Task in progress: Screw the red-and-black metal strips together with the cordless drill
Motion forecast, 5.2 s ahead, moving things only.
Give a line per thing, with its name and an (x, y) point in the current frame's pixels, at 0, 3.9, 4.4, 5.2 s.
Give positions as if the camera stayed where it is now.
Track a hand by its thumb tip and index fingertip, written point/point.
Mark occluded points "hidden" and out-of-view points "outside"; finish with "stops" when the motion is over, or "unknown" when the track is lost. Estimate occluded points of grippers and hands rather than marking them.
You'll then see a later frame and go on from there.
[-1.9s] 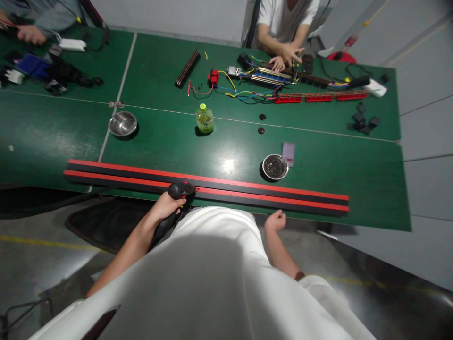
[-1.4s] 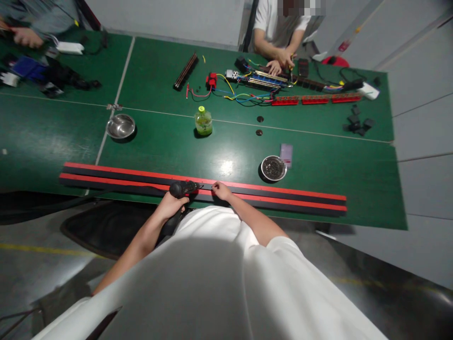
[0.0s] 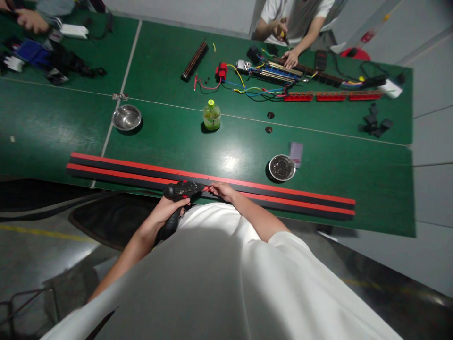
black cordless drill: (180, 193) (191, 196) stops
right hand: (211, 184)/(210, 186) (209, 192)/(203, 194) stops

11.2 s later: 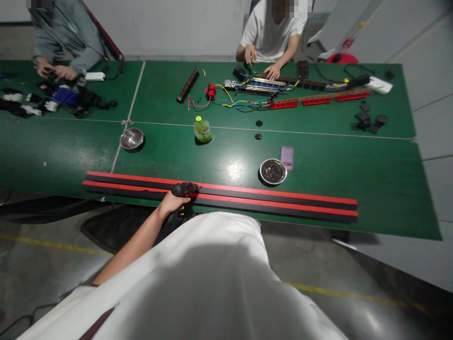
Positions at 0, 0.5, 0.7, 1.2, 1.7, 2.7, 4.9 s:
black cordless drill: (183, 192) (182, 192) (181, 189) (181, 190) (179, 188) (174, 189) (187, 186)
left hand: (191, 200)/(190, 194) (190, 199)/(190, 195) (190, 197)/(189, 194) (190, 198)/(188, 193) (189, 195)/(186, 194) (184, 196)/(181, 197) (192, 195)/(191, 188)

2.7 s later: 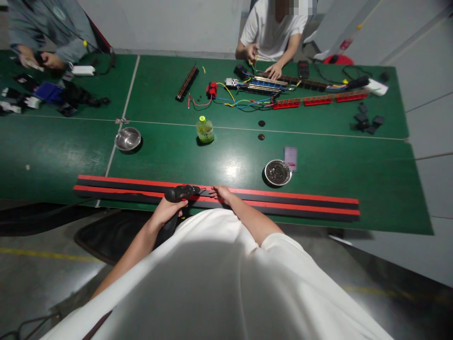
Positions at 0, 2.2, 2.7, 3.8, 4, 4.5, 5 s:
black cordless drill: (180, 195) (193, 190) (192, 190) (153, 207) (146, 210) stops
left hand: (191, 202)/(187, 202) (199, 199)/(197, 192) (201, 199)/(196, 196) unknown
right hand: (209, 184)/(209, 185) (215, 185)/(213, 188) (219, 189)/(217, 191) (207, 199)/(206, 202) (203, 201)/(205, 197) (196, 209)/(196, 188) (198, 210)/(196, 187)

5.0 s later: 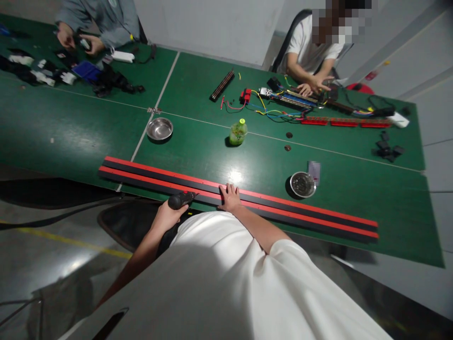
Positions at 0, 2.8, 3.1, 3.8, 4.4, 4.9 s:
black cordless drill: (179, 200) hidden hidden (212, 202) stops
right hand: (219, 209)/(220, 186) (251, 213)/(248, 191) (259, 216)/(256, 193) (245, 204)/(249, 191) (243, 204)/(245, 190) (245, 203)/(245, 191)

